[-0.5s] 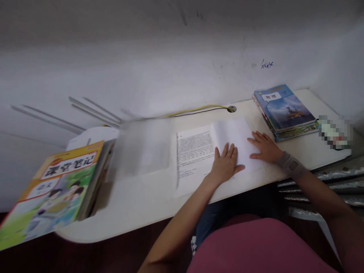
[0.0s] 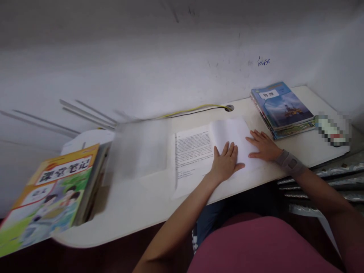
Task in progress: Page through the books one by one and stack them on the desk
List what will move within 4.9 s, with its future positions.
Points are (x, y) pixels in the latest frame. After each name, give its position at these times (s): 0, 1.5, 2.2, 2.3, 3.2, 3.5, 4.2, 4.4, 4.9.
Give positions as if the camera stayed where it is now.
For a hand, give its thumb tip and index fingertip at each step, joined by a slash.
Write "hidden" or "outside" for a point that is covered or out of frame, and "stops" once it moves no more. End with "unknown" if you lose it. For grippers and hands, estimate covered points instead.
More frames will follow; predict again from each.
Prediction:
green biology textbook: (215, 155) (215, 157) (218, 156) (222, 157) (222, 156) (222, 154) (222, 151) (219, 153) (229, 147)
left hand: (245, 164)/(239, 147) (188, 178)/(180, 163) (188, 178)/(177, 163) (189, 178)/(177, 163) (177, 176)/(170, 165) (169, 177)/(171, 170) (183, 169)/(189, 168) (194, 160)/(201, 160) (198, 172)/(187, 160)
right hand: (248, 156)/(247, 138) (220, 177)/(219, 158) (224, 178)/(222, 158) (224, 176)/(223, 157) (229, 173)/(226, 156) (219, 181)/(215, 165) (218, 188)/(216, 166) (213, 181)/(216, 160) (250, 158)/(248, 157)

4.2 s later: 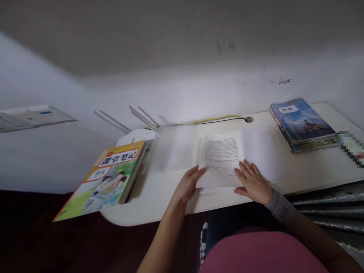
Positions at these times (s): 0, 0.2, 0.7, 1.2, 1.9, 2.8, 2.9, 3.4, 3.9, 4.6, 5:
green biology textbook: (241, 157) (240, 157) (248, 154) (242, 160) (251, 159) (246, 159) stops
clear plastic book cover: (236, 159) (236, 159) (238, 164) (234, 164) (237, 165) (231, 165) (231, 165) (232, 164) stops
left hand: (208, 168)/(212, 168) (222, 159)/(225, 161) (219, 173)/(210, 161) (214, 177)/(209, 166) (224, 178)/(218, 166) (204, 177)/(208, 172) (206, 177)/(209, 171) (210, 180)/(209, 171) (212, 180)/(208, 169) (212, 180)/(212, 171) (213, 181)/(209, 168)
right hand: (235, 192)/(235, 170) (232, 184)/(235, 165) (268, 166)/(265, 165) (268, 192)/(266, 208) (229, 171)/(226, 162) (217, 176)/(217, 161) (216, 177)/(217, 162) (213, 177)/(215, 162) (217, 183)/(215, 173) (224, 152)/(215, 152) (216, 144)/(209, 142)

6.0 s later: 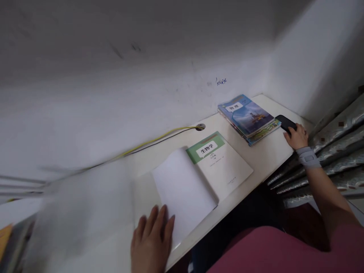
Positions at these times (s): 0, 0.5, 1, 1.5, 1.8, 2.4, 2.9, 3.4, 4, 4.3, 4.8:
clear plastic book cover: (194, 188) (198, 186) (197, 186) (197, 186) (198, 185) stops
right hand: (285, 132)/(288, 128) (206, 200)/(192, 186) (195, 208)/(184, 195) (186, 214)/(175, 195) (184, 179)/(180, 167) (186, 183)/(179, 169) (185, 185)/(181, 169) (184, 180)/(181, 165) (186, 179)/(183, 165) (188, 185)/(184, 170) (193, 220)/(189, 197)

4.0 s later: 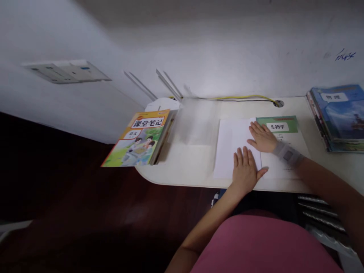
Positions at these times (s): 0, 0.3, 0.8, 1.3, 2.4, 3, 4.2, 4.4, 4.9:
green biology textbook: (260, 147) (260, 149) (262, 148) (259, 149) (263, 158) (274, 162) (271, 145) stops
clear plastic book cover: (257, 149) (257, 151) (259, 150) (256, 151) (260, 161) (271, 165) (272, 145) stops
left hand: (266, 170)/(249, 151) (262, 174)/(249, 153) (231, 169)/(218, 154) (231, 179)/(218, 160) (209, 171)/(204, 158) (220, 178)/(213, 158) (298, 142)/(283, 128) (296, 136)/(284, 125) (306, 155)/(297, 139)
right hand: (248, 140)/(249, 127) (247, 144)/(249, 132) (243, 170)/(245, 154) (217, 156)/(210, 142) (218, 186)/(214, 168) (252, 194)/(240, 177) (299, 164)/(298, 148) (302, 161)/(300, 148) (304, 164)/(303, 148)

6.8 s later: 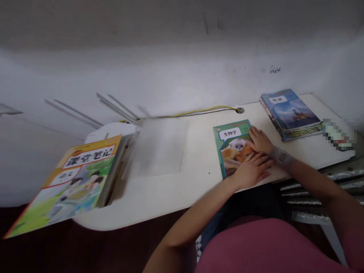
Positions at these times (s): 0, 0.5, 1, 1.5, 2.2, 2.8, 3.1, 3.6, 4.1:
green biology textbook: (238, 149) (239, 150) (249, 129) (297, 106) (290, 109) stops
clear plastic book cover: (238, 149) (239, 150) (249, 129) (297, 106) (290, 109) stops
clear plastic book cover: hidden hidden hidden hidden hidden (161, 144) (157, 143) (201, 116) (226, 150)
left hand: (267, 173)/(270, 161) (223, 160)/(220, 155) (238, 149)/(233, 138) (290, 120)/(283, 112) (269, 127)/(269, 119) (181, 155)/(177, 152) (171, 154)/(173, 157) (193, 134)/(192, 123) (185, 172)/(189, 164)
right hand: (247, 141)/(248, 130) (258, 175)/(261, 155) (271, 154)/(266, 144) (263, 158)/(261, 149) (264, 159)/(262, 150) (237, 149)/(233, 143) (229, 150)/(224, 144) (218, 152)/(227, 127) (263, 163)/(250, 158)

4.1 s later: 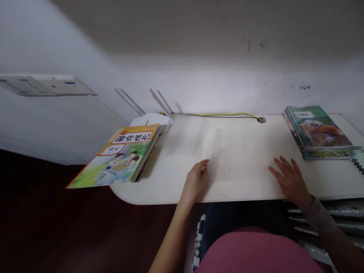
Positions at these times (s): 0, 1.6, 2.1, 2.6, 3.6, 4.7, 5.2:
clear plastic book cover: (245, 155) (234, 158) (237, 159) (235, 159) (224, 160) (217, 162) (218, 161)
yellow Chinese class notes book: (119, 155) (92, 144) (248, 145) (267, 151) (257, 150) (223, 158) (222, 158)
left hand: (205, 168)/(208, 161) (34, 163)/(19, 154) (224, 165)/(222, 165) (249, 176)/(243, 162) (197, 167)/(201, 161) (194, 171)/(199, 163) (192, 171)/(196, 164)
right hand: (280, 176)/(267, 168) (253, 184)/(247, 171) (256, 184)/(256, 167) (270, 177)/(270, 164) (260, 168)/(263, 149) (208, 190)/(208, 175) (210, 188)/(210, 182)

